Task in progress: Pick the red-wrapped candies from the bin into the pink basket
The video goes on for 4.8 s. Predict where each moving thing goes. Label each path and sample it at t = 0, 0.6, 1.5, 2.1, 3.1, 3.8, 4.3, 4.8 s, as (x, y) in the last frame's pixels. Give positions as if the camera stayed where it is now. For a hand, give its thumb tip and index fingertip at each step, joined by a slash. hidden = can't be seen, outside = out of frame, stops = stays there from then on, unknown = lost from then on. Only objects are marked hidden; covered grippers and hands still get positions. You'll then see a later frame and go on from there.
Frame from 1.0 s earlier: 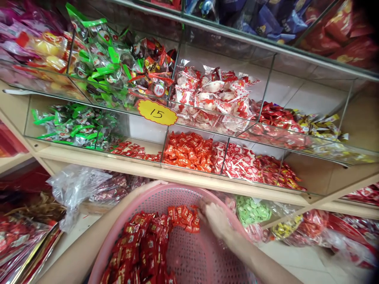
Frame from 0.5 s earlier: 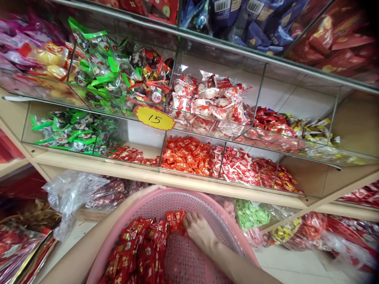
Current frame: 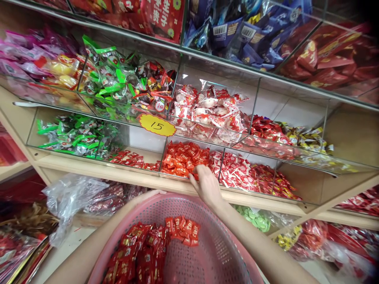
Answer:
pink plastic basket: (175, 249) (174, 247) (174, 256) (174, 260) (173, 258) (173, 246) (174, 234) (178, 234)
small red-wrapped candy: hidden hidden (180, 207) (170, 200) (170, 202) hidden hidden hidden
left hand: (166, 194)/(169, 201) (165, 194)/(166, 201) (164, 195)/(169, 196) (163, 199)/(162, 199) (164, 198)/(163, 199) (165, 196)/(164, 199) (163, 193)/(162, 199) (169, 193)/(167, 198)
right hand: (192, 174)/(193, 175) (192, 167)/(192, 163) (187, 201)/(191, 201) (175, 199)/(179, 198) (172, 209)/(168, 201) (172, 223)/(173, 223) (220, 185)/(217, 185) (195, 161)/(200, 156)

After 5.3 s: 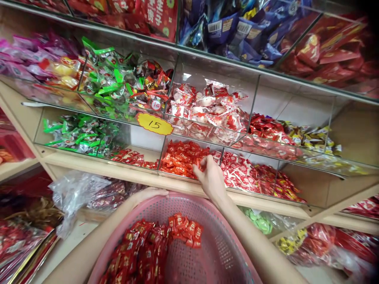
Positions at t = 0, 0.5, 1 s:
small red-wrapped candy: (200, 166) (187, 214) (186, 220)
right hand: (195, 167)/(200, 166) (188, 219)/(188, 210) (187, 229)/(187, 215)

